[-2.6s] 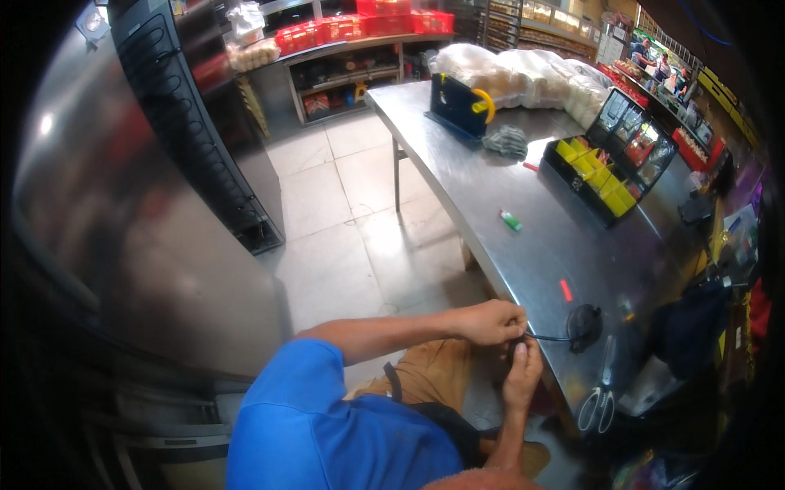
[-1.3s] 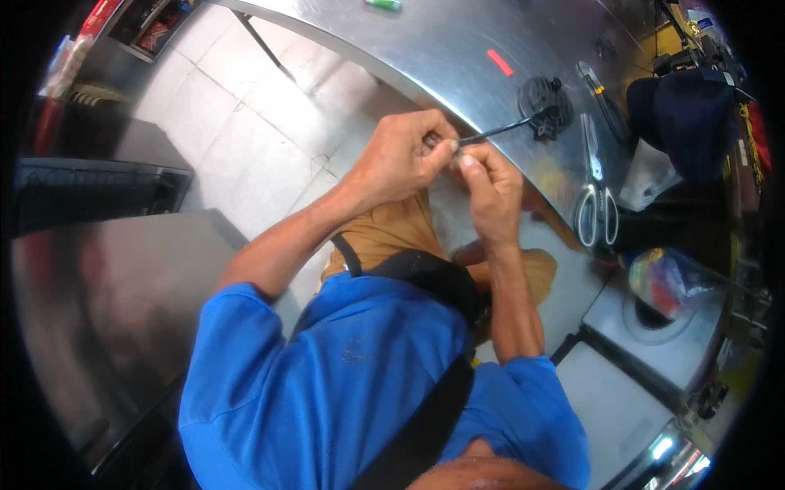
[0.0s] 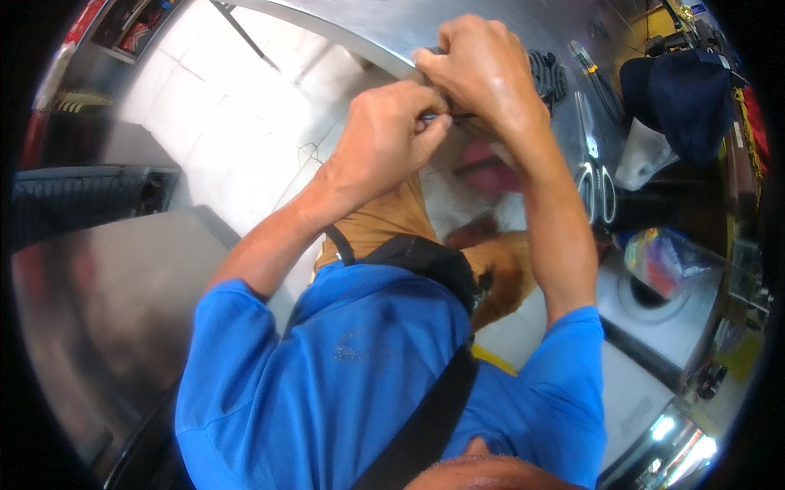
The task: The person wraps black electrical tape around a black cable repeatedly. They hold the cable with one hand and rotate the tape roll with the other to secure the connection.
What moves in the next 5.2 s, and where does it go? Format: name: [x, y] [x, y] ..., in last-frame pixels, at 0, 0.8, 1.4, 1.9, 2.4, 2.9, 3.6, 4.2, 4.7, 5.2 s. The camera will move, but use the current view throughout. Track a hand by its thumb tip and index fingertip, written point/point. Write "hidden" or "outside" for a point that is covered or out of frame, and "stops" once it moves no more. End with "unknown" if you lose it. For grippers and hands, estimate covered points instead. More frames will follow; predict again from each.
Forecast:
black electrical tape roll: [434, 56] [465, 129] [462, 138] [493, 145] [455, 55] [469, 139] [457, 124] [455, 132] [481, 142] [445, 63]
black cable with round base: [543, 81] [512, 100] [508, 103] [509, 110] [550, 82] [508, 101] [505, 97] [505, 98] [507, 105] [545, 78]
left hand: [443, 118]/[441, 110] [458, 108]/[451, 121] [456, 113]/[450, 122] [445, 110]/[446, 105] [450, 123]/[449, 111] [452, 108]/[444, 111] [440, 106]/[436, 109] [447, 113]/[446, 118] [436, 110]/[437, 101] [444, 122]/[446, 109]
right hand: [424, 53]/[452, 53] [455, 130]/[448, 108] [466, 130]/[453, 128] [483, 143]/[479, 136] [442, 51]/[464, 61] [465, 129]/[487, 108] [450, 122]/[447, 115] [457, 129]/[450, 125] [469, 140]/[466, 134] [430, 60]/[460, 74]

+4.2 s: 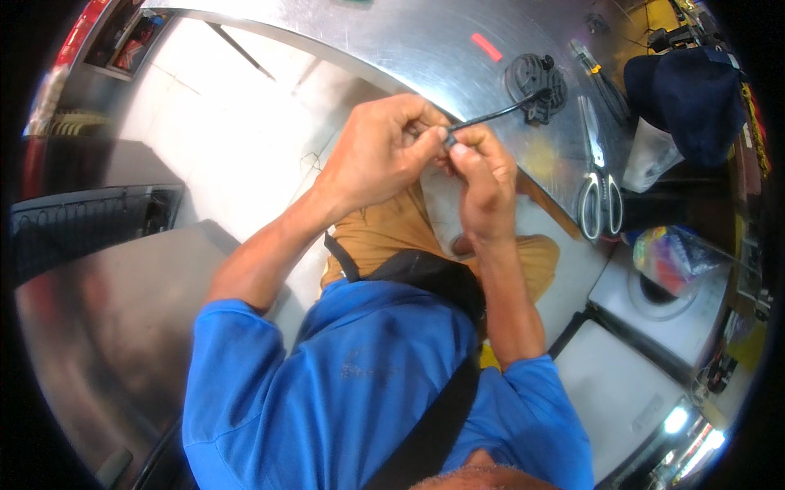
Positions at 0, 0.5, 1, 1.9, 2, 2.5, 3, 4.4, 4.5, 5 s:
black electrical tape roll: [453, 149] [480, 161] [439, 76] [453, 137] [457, 139] [447, 146] [466, 157] [456, 133] [458, 137] [450, 128]
black cable with round base: [504, 110] [506, 117] [546, 88] [506, 101] [506, 105] [502, 104] [502, 94] [510, 108] stops
left hand: [444, 131]/[442, 135] [432, 127]/[432, 117] [441, 140]/[442, 127] [444, 116]/[441, 124] [443, 120]/[440, 127] [437, 123]/[431, 131] [439, 114]/[439, 119] [444, 109]/[433, 116] [445, 108]/[437, 116] [441, 117]/[443, 104]
right hand: [454, 147]/[447, 142] [467, 161]/[464, 152] [422, 74]/[455, 86] [436, 139]/[434, 110] [445, 139]/[439, 122] [449, 140]/[439, 142] [460, 151]/[447, 138] [447, 152]/[474, 116] [436, 140]/[473, 94] [449, 128]/[438, 126]

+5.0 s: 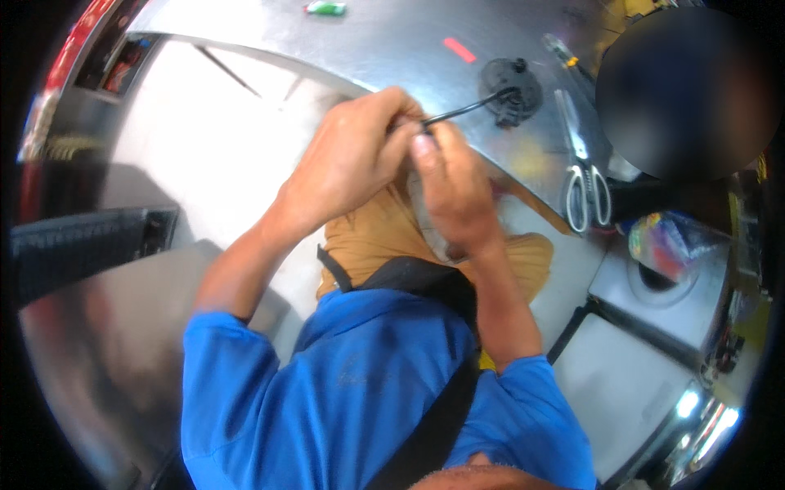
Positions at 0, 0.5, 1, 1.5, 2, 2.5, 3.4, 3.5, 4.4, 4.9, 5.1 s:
black electrical tape roll: [423, 135] [423, 156] [442, 176] [425, 83] [418, 76] [449, 135] [456, 159] [455, 163] [430, 67] [440, 93] [443, 102]
black cable with round base: [481, 103] [476, 114] [479, 109] [500, 98] [526, 86] [488, 98] [489, 93] [489, 96] [474, 113] [455, 106] [489, 91]
left hand: [414, 125]/[415, 111] [412, 138]/[412, 133] [413, 132]/[411, 124] [419, 147]/[422, 133] [433, 136]/[432, 124] [431, 111]/[427, 112] [434, 113]/[433, 117] [434, 113]/[434, 118] [442, 123]/[416, 136] [438, 118]/[428, 101] [440, 114]/[428, 110]
right hand: [420, 134]/[412, 133] [429, 150]/[425, 160] [428, 165]/[432, 152] [425, 88]/[442, 87] [425, 70]/[438, 71] [431, 137]/[452, 95] [443, 156]/[444, 148] [443, 161]/[446, 151] [423, 39]/[454, 81] [432, 39]/[446, 46] [461, 131]/[475, 109]

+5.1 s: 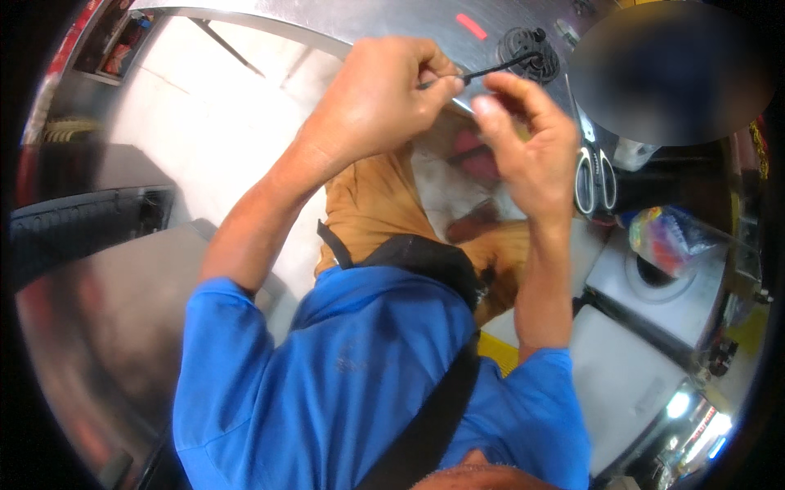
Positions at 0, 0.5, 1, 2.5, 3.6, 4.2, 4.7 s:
black electrical tape roll: [456, 73] [462, 94] [450, 138] [462, 142] [430, 42] [463, 98] [467, 89]
black cable with round base: [503, 66] [507, 50] [508, 77] [501, 80] [483, 89] [508, 59] [505, 38]
left hand: [452, 85]/[440, 81] [464, 63]/[457, 77] [461, 95]/[449, 96] [456, 111]/[452, 117] [446, 104]/[440, 94] [467, 67]/[447, 72] [461, 50]/[460, 69]
right hand: [474, 102]/[488, 82] [430, 96]/[464, 50] [471, 114]/[469, 114] [468, 136]/[463, 137] [427, 47]/[448, 54] [441, 114]/[470, 70] [450, 74]/[455, 66]

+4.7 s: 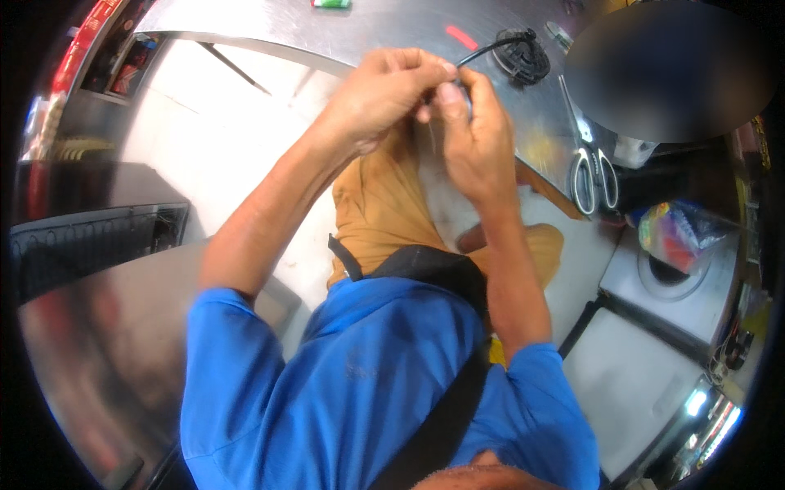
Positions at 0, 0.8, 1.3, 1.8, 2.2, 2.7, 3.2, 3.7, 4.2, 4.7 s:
black electrical tape roll: [461, 100] [474, 123] [478, 128] [465, 90] [421, 38] [459, 100] [461, 99] [475, 132] [486, 140] [427, 42]
black cable with round base: [493, 47] [491, 49] [491, 51] [514, 40] [484, 80] [499, 45] [496, 44] [493, 48] [500, 60] [474, 70]
left hand: [452, 63]/[453, 81] [459, 80]/[461, 95] [449, 83]/[458, 87] [445, 91]/[422, 91] [445, 98]/[443, 85] [454, 63]/[436, 69] [459, 73]/[457, 90] [456, 74]/[458, 89] [457, 82]/[461, 81] [451, 88]/[435, 92]
right hand: [442, 87]/[449, 78] [461, 114]/[460, 113] [461, 129]/[464, 112] [453, 96]/[457, 66] [415, 51]/[432, 46] [459, 103]/[482, 71] [445, 98]/[455, 91] [467, 120]/[462, 115] [464, 142]/[486, 106] [409, 14]/[445, 28]

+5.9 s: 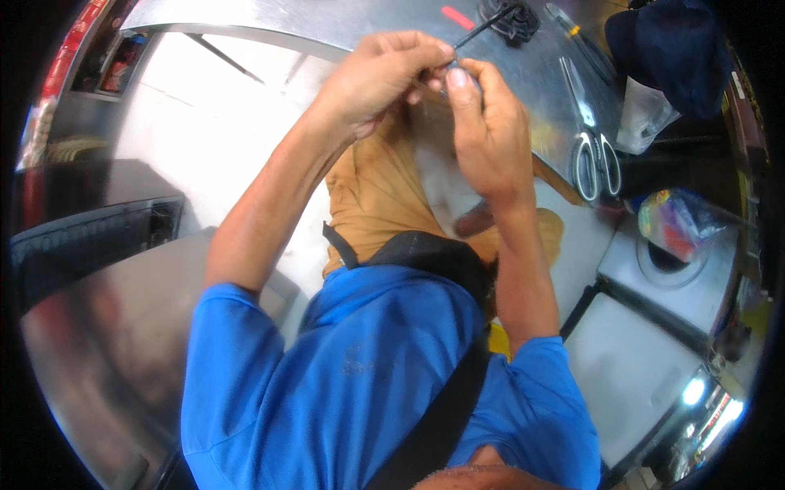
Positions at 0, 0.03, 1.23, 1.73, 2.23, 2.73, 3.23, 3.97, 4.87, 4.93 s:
black electrical tape roll: [461, 78] [462, 80] [463, 119] [468, 137] [433, 93] [438, 72] [503, 79] [523, 82] stops
black cable with round base: [487, 24] [488, 27] [490, 33] [487, 24] [503, 15] hidden hidden [470, 3] [464, 12] [462, 12]
left hand: [447, 47]/[451, 64] [449, 52]/[453, 68] [454, 59]/[444, 69] [452, 50]/[443, 61] [447, 9]/[456, 26] outside [455, 8]/[435, 8] [452, 32]/[446, 52] [441, 55]/[443, 71] [439, 55]/[442, 71]
right hand: [450, 73]/[454, 69] [453, 76]/[456, 73] [457, 115]/[450, 109] [461, 133]/[450, 117] [439, 92]/[436, 80] [426, 57]/[433, 63] [475, 67]/[483, 62] [437, 106]/[436, 92] [454, 113]/[456, 116] [455, 111]/[456, 113]

